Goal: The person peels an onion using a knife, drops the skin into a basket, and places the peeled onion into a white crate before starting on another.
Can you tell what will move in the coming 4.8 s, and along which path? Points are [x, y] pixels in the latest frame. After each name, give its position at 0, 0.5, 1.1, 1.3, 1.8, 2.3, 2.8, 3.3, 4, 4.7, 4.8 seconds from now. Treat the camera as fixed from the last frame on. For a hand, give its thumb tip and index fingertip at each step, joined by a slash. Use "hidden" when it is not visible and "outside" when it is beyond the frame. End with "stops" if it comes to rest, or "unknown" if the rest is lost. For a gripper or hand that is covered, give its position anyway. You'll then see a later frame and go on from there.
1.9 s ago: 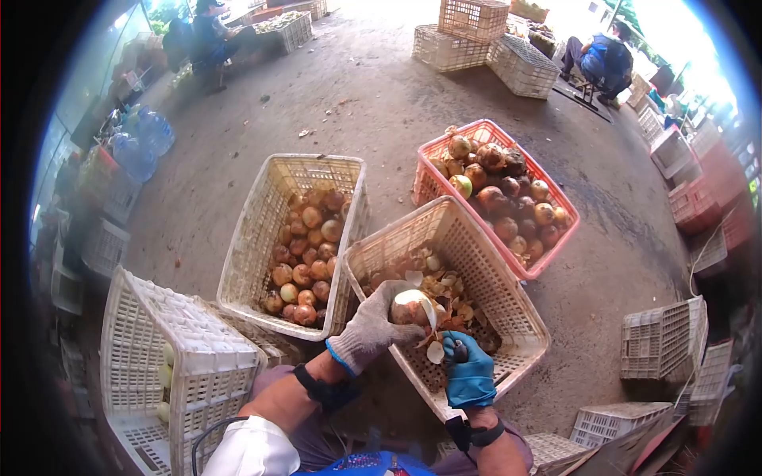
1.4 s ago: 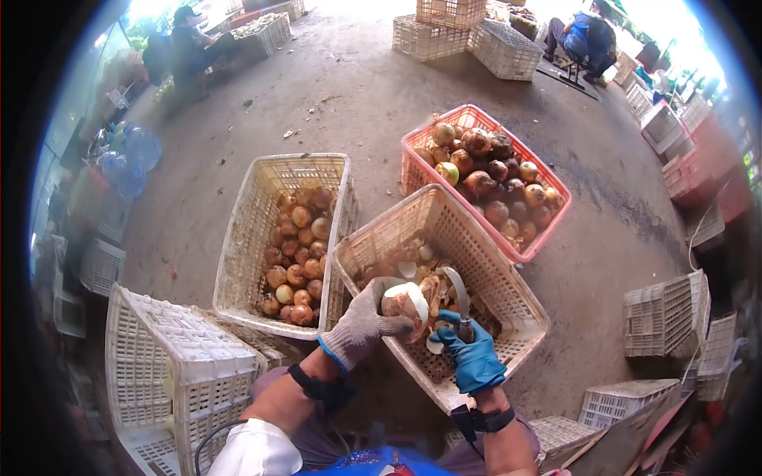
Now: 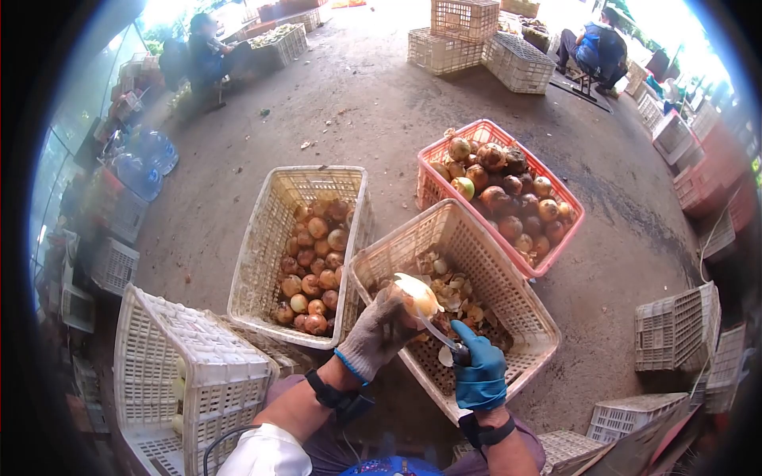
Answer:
onion, white under its skin: [412, 300] [420, 306] [436, 330] [439, 335] [433, 329] [436, 344] [439, 343] [419, 310] [408, 296] stops
curved knife: [443, 338] [461, 337] [470, 342] [465, 344] [465, 345] [454, 333] [482, 317] [466, 336] [456, 336] [448, 337] [445, 334]
left hand: [397, 297]/[408, 287] [401, 296]/[423, 289] [446, 354]/[435, 307] [444, 358]/[438, 312] [438, 350]/[433, 314] [444, 364]/[437, 325] [442, 356]/[439, 325] [405, 311]/[420, 291] [392, 302]/[402, 280] [399, 307]/[401, 277] [401, 308]/[402, 277]

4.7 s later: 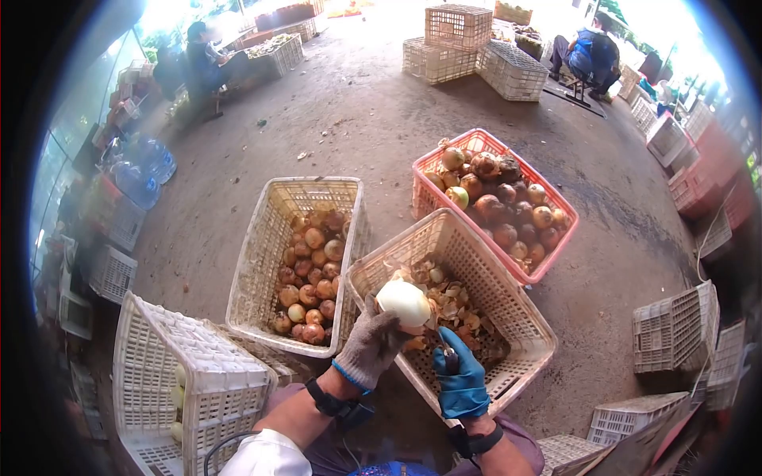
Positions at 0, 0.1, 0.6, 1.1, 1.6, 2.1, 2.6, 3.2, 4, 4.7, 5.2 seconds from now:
onion, white under its skin: [404, 306] [406, 307] [409, 312] [420, 318] [427, 321] [427, 325] [430, 329] [434, 331] [439, 354] [414, 309] [413, 309]
curved knife: [443, 344] [440, 341] [446, 343] [458, 342] [459, 354] [461, 353] [460, 343] [482, 330] [482, 330] [447, 345] [445, 349]
left hand: [394, 314]/[396, 285] [396, 316]/[397, 285] [408, 327]/[402, 287] [425, 338]/[414, 294] [427, 330]/[423, 296] [427, 338]/[426, 299] [434, 348]/[429, 303] [427, 340]/[430, 306] [439, 371]/[443, 329] [398, 317]/[409, 291] [398, 316]/[408, 292]
right hand: [438, 357]/[445, 332] [439, 356]/[446, 330] [441, 358]/[446, 335] [440, 363]/[436, 352] [458, 361]/[460, 338] [460, 360]/[462, 342] [449, 365]/[445, 356] [458, 354]/[462, 340] [454, 359]/[455, 354] [455, 357]/[462, 333] [456, 355]/[462, 333]

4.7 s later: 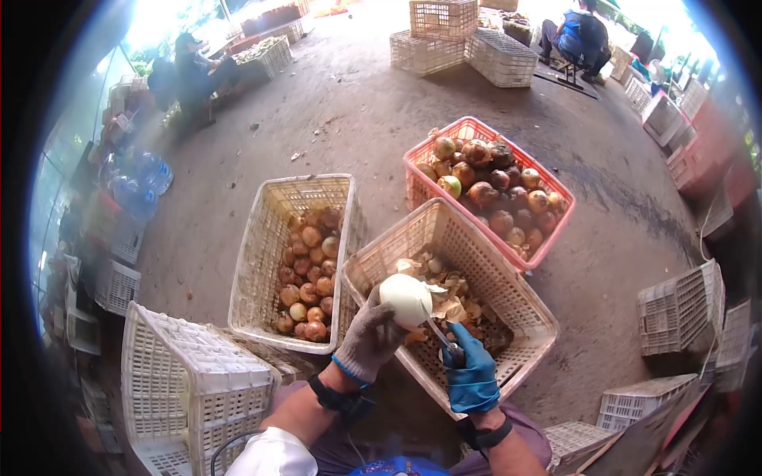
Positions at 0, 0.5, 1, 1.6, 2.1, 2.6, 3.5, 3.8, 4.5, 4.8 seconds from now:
onion, white under its skin: [405, 300] [405, 300] [406, 301] [405, 297] [408, 295] [413, 303] [404, 304] [407, 306] [405, 307] [429, 326]
curved knife: [441, 334] [439, 339] [447, 335] [443, 337] [446, 337] [444, 329] [441, 336] [445, 334] [468, 320] [483, 312]
left hand: [388, 308]/[399, 281] [389, 308]/[399, 283] [390, 309]/[400, 281] [386, 306]/[394, 280] [385, 301]/[401, 278] [396, 308]/[410, 280] [416, 316]/[396, 282] [424, 318]/[400, 284] [416, 319]/[400, 287] [440, 341]/[426, 302]
right hand: [450, 347]/[455, 322] [450, 344]/[455, 322] [445, 348]/[452, 326] [444, 347]/[454, 324] [436, 349]/[444, 328] [448, 347]/[457, 324] [431, 356]/[433, 342] [430, 358]/[429, 355] [446, 342]/[441, 341] [452, 336]/[452, 334]

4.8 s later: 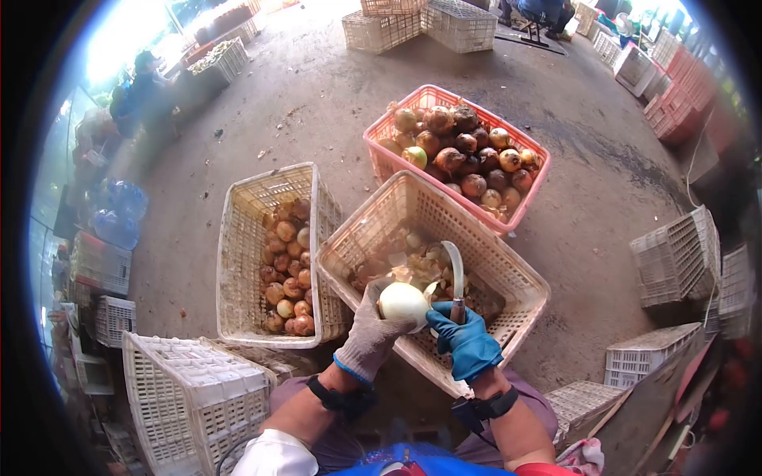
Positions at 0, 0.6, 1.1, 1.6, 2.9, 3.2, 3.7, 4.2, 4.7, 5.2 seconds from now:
onion, white under its skin: [402, 306] [405, 308] [382, 295] [371, 291] [392, 307] [413, 320] [391, 300] stops
curved knife: [458, 283] [461, 284] [447, 311] [419, 312] [447, 290] [479, 284] [442, 320] [433, 316] [441, 323] [436, 313]
left hand: [415, 321]/[396, 280] [405, 311]/[405, 280] [374, 294]/[388, 267] [362, 287]/[377, 263] [406, 316]/[392, 277] [420, 331]/[415, 288] [410, 312]/[390, 268] [411, 316]/[385, 264] [411, 313]/[379, 262] [410, 315]/[377, 258]
right hand: [429, 312]/[429, 311] [431, 319]/[434, 317] [434, 314]/[445, 314] [432, 322]/[432, 305] [427, 316]/[429, 304] [440, 312]/[441, 301] [445, 324]/[444, 301] [442, 325]/[438, 303] [444, 333]/[438, 312] [430, 335]/[427, 328]

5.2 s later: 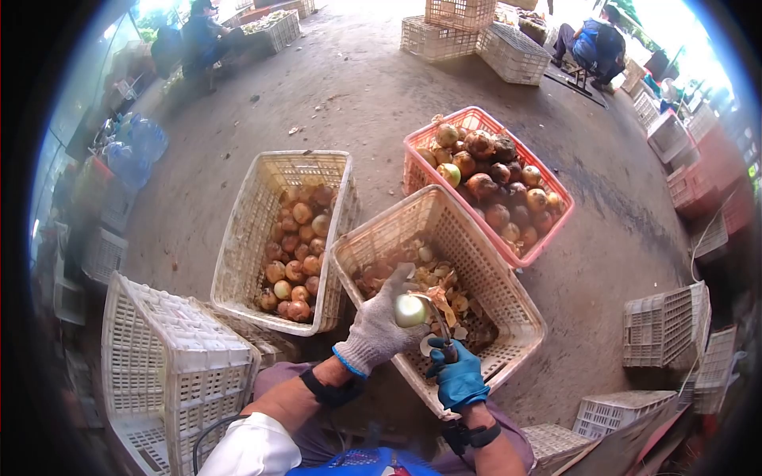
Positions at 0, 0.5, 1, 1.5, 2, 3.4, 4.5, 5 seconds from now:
onion, white under its skin: [410, 311] [416, 324] [414, 314] [424, 337] [418, 341] [412, 343] [96, 350] hidden
curved knife: [443, 331] [462, 319] [493, 332] [468, 310] [466, 309] [446, 327] [499, 306] [475, 306]
left hand: [424, 328]/[405, 266] [428, 342]/[414, 273] [414, 318]/[410, 269] [429, 360]/[434, 287] [423, 363]/[441, 298] [422, 358]/[425, 303] [111, 321]/[133, 272] [298, 282]/[294, 279]
right hand: [433, 350]/[431, 343] [440, 337]/[457, 311] [477, 329]/[480, 322] [438, 340]/[445, 314] [435, 346]/[439, 322] [420, 364]/[428, 350] [469, 328]/[466, 322] [449, 315]/[449, 310]

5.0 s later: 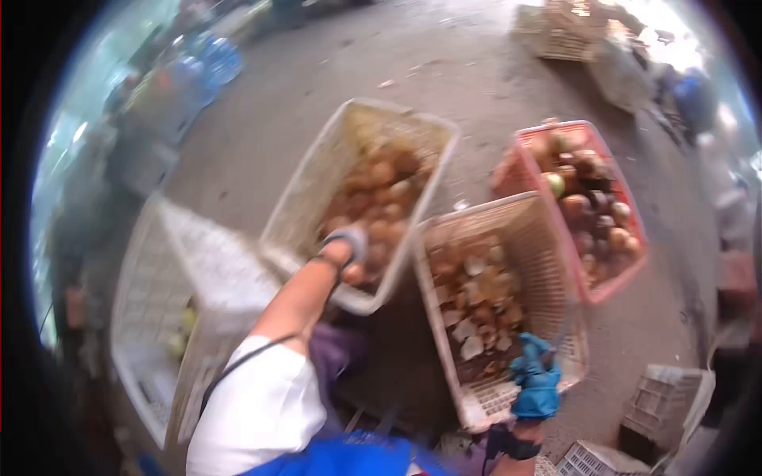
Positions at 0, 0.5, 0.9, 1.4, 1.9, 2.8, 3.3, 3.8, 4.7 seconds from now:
curved knife: [555, 343] [544, 322] [553, 326] [549, 334] [564, 352] [502, 364] [499, 368] [494, 366] [542, 346]
brown onion: hidden hidden hidden [502, 318] [520, 358] [497, 351] [496, 353] [495, 357] [487, 355]
left hand: [364, 250]/[360, 244] [359, 274]/[358, 268] [357, 260]/[365, 249] [509, 314]/[511, 293] [508, 389]/[523, 327] [506, 371]/[503, 336] [505, 373]/[504, 339] [503, 384]/[504, 342] [485, 378]/[497, 330]
right hand: [528, 344]/[528, 337] [519, 334]/[516, 328] [526, 338]/[522, 330] [513, 359]/[538, 327] [536, 373]/[524, 370] [518, 376]/[521, 360] [517, 379]/[523, 362] [512, 380]/[520, 362] [518, 360]/[511, 350]

